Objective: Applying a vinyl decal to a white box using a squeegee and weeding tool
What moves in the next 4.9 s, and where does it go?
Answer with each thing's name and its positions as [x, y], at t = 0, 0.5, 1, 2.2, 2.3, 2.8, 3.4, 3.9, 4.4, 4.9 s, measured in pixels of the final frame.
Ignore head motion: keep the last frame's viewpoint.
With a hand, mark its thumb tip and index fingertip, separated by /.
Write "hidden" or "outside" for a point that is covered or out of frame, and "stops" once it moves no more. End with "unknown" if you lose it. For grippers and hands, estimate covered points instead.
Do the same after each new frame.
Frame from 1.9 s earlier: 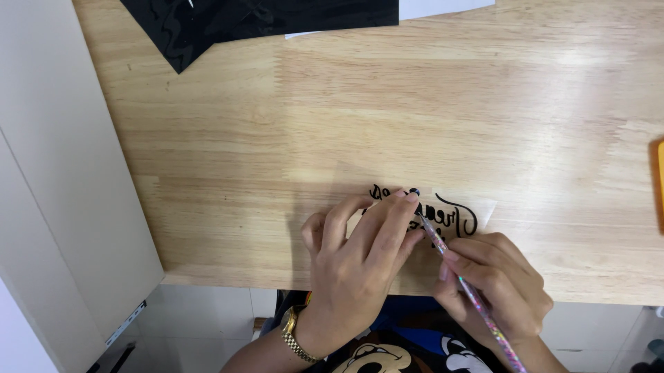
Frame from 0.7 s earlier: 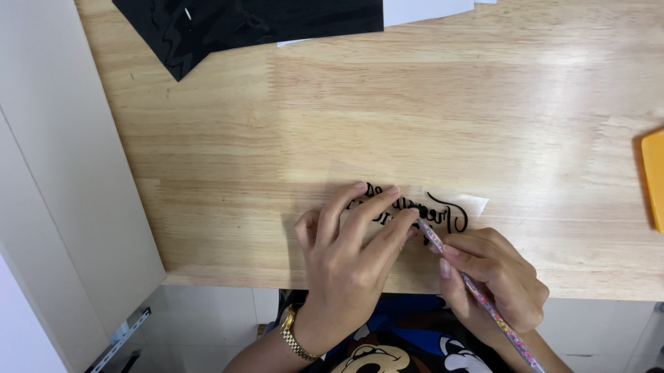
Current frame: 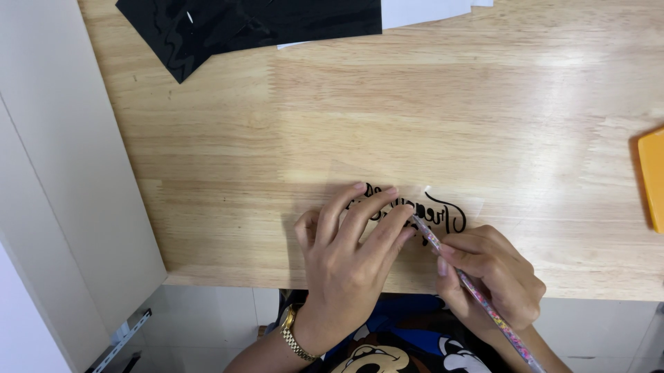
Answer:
left hand: [410, 223]/[408, 208] [410, 223]/[407, 209] [408, 222]/[412, 213] [417, 225]/[401, 190] [421, 227]/[402, 190] [422, 225]/[415, 197] [421, 225]/[416, 198] [420, 225]/[413, 199] [411, 221]/[422, 212] [417, 220]/[421, 211]

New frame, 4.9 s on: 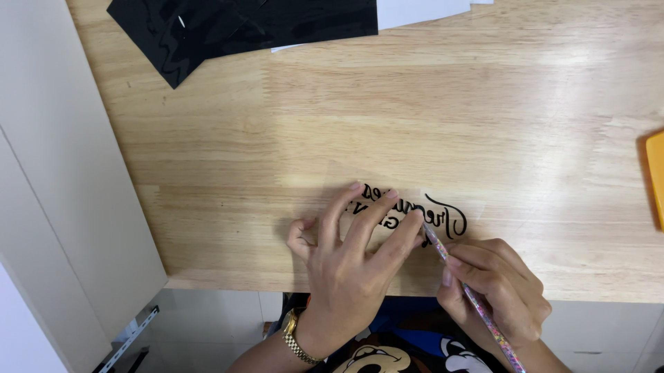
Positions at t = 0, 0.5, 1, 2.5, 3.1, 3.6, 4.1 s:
colorful weeding pen: [474, 300] [477, 300] [477, 302] [488, 302] [497, 302] [568, 316] [469, 310]
left hand: [417, 224]/[420, 216] [422, 228]/[410, 203] [407, 218]/[425, 225] [419, 231]/[425, 220] [417, 231]/[430, 218] [414, 230]/[409, 193] [409, 232]/[401, 195]
right hand: [444, 262]/[451, 268] [447, 261]/[452, 267] [446, 261]/[452, 267] [457, 258]/[460, 268] [458, 258]/[458, 259] [539, 286]/[547, 283] [434, 270]/[449, 279]

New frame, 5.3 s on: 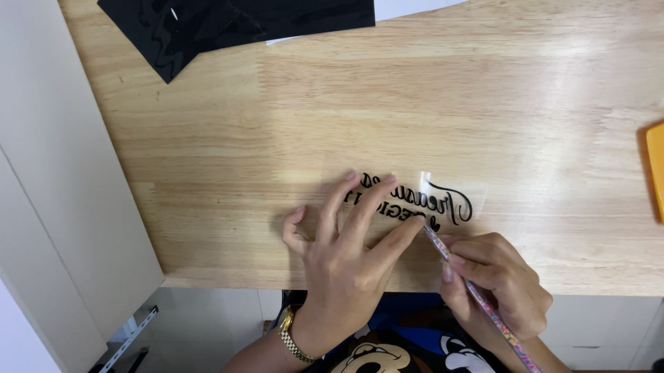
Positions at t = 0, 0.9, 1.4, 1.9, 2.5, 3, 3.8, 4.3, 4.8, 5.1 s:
colorful weeding pen: [485, 303] [498, 308] [488, 294] [494, 296] [511, 298] [521, 323] [475, 311] stops
left hand: [408, 219]/[422, 225] [399, 228]/[411, 194] [416, 222]/[416, 190] [395, 221]/[427, 208] [405, 218]/[432, 204] [421, 224]/[405, 185] stops
right hand: [447, 261]/[454, 268] [459, 266]/[469, 270] [448, 248]/[461, 261] [451, 248]/[460, 259] [464, 253]/[469, 257] [484, 285]/[492, 292] [444, 267]/[456, 280] stops

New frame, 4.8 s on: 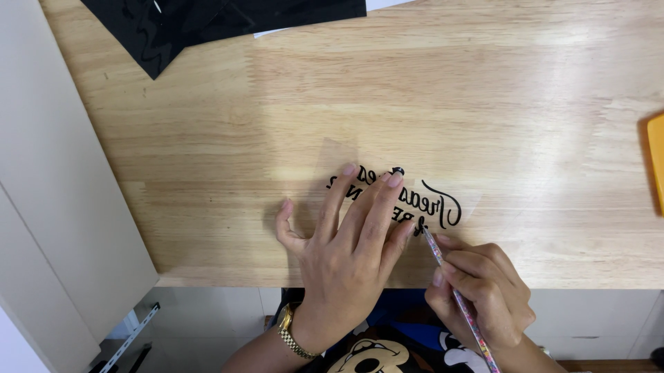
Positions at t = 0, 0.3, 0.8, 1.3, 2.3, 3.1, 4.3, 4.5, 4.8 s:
colorful weeding pen: [465, 308] [466, 308] [478, 318] [468, 309] [483, 315] [488, 312] [510, 312] [511, 314] [500, 314]
left hand: [413, 216]/[398, 180] [414, 216]/[397, 177] [415, 218]/[395, 179] [415, 216]/[397, 177] [421, 236]/[437, 218] [422, 227]/[434, 215] [416, 229]/[437, 220] [423, 232]/[434, 214] [407, 230]/[429, 210]
right hand: [438, 262]/[448, 275] [440, 266]/[448, 274] [444, 279]/[459, 286] [440, 271]/[452, 279] [446, 268]/[457, 276] [451, 266]/[465, 281] [470, 271]/[479, 282] [468, 273]/[478, 281] [452, 272]/[464, 279]

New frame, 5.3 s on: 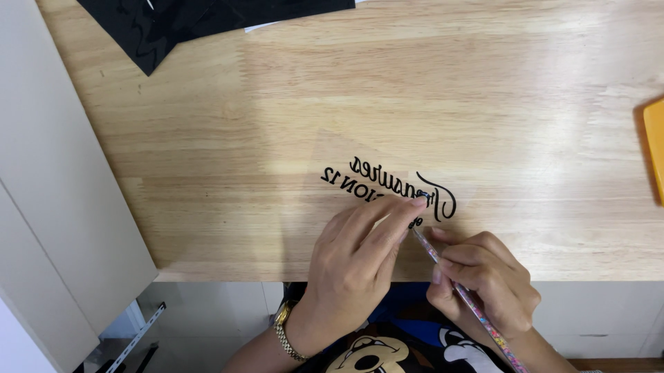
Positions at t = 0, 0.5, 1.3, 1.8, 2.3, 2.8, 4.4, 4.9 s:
clear decal sheet with black lettering: [388, 188] [388, 188] [380, 197] [377, 205] [430, 284] [457, 253] [363, 210] [436, 319]
colorful weeding pen: [473, 306] [476, 306] [636, 302] [575, 188] stops
left hand: [397, 221]/[419, 202] [400, 219]/[416, 196] [380, 226]/[420, 217] [411, 246]/[393, 198] [442, 311]/[440, 285] [491, 308]/[547, 309] [357, 261]/[346, 265] [369, 358]/outside
right hand: [431, 266]/[446, 273] [437, 270]/[449, 273] [602, 225]/[637, 242] [589, 147]/[576, 130] [521, 261]/[521, 205] [580, 274]/[587, 245] outside unknown

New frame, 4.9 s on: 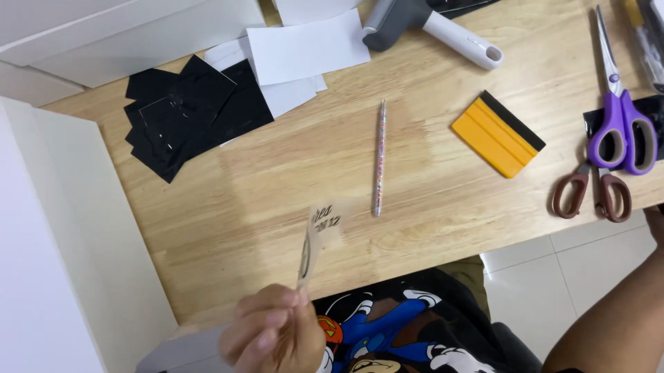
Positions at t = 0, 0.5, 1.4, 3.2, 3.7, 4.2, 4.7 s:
clear decal sheet with black lettering: [317, 234] [256, 281] [247, 293] [400, 185] [333, 264] [287, 302] [289, 301]
large white box: [57, 249] [57, 249] [57, 249] [156, 221] [160, 257] [123, 271] [123, 271]
left hand: [304, 287]/[262, 325] [195, 338]/[99, 356] outside outside outside outside outside

